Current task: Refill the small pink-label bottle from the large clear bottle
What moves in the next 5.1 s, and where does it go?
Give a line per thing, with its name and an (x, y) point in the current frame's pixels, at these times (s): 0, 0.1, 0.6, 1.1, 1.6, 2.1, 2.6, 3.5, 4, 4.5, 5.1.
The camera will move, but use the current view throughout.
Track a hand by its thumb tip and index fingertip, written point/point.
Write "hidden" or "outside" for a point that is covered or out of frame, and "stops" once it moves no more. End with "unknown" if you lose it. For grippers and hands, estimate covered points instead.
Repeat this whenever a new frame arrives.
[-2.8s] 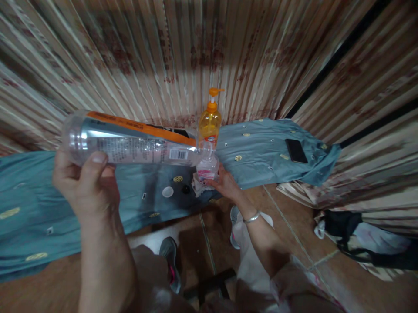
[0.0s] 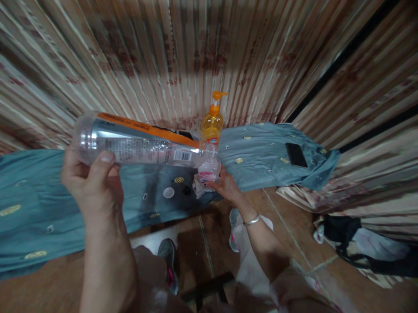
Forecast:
left hand: (119, 155)/(102, 138) (119, 155)/(99, 139) (121, 158)/(98, 139) (120, 158)/(100, 138) (119, 158)/(95, 136) (120, 157)/(99, 143) (122, 157)/(101, 140) (120, 155)/(101, 144) (116, 151)/(107, 147) (121, 156)/(102, 141) (119, 156)/(99, 147)

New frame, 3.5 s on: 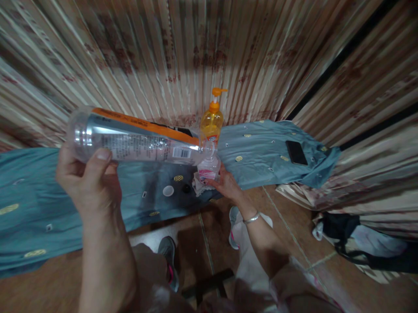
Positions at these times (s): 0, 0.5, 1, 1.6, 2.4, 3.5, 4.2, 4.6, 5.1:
left hand: (116, 153)/(96, 141) (112, 149)/(102, 144) (117, 153)/(97, 138) (115, 153)/(95, 144) (114, 155)/(92, 136) (113, 152)/(98, 145) (115, 154)/(97, 139) (115, 154)/(95, 136) (116, 156)/(92, 133)

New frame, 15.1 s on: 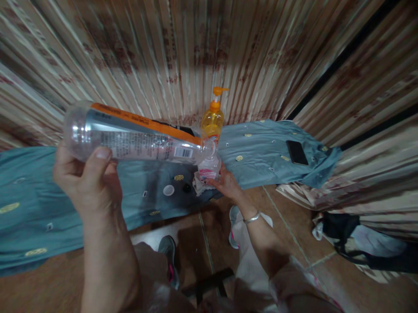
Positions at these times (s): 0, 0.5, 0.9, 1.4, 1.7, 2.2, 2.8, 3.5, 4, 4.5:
left hand: (112, 150)/(95, 140) (115, 153)/(97, 138) (117, 153)/(96, 140) (114, 152)/(97, 136) (115, 152)/(97, 141) (111, 150)/(96, 141) (110, 146)/(96, 137) (117, 151)/(96, 134) (118, 149)/(95, 130) (118, 151)/(97, 133)

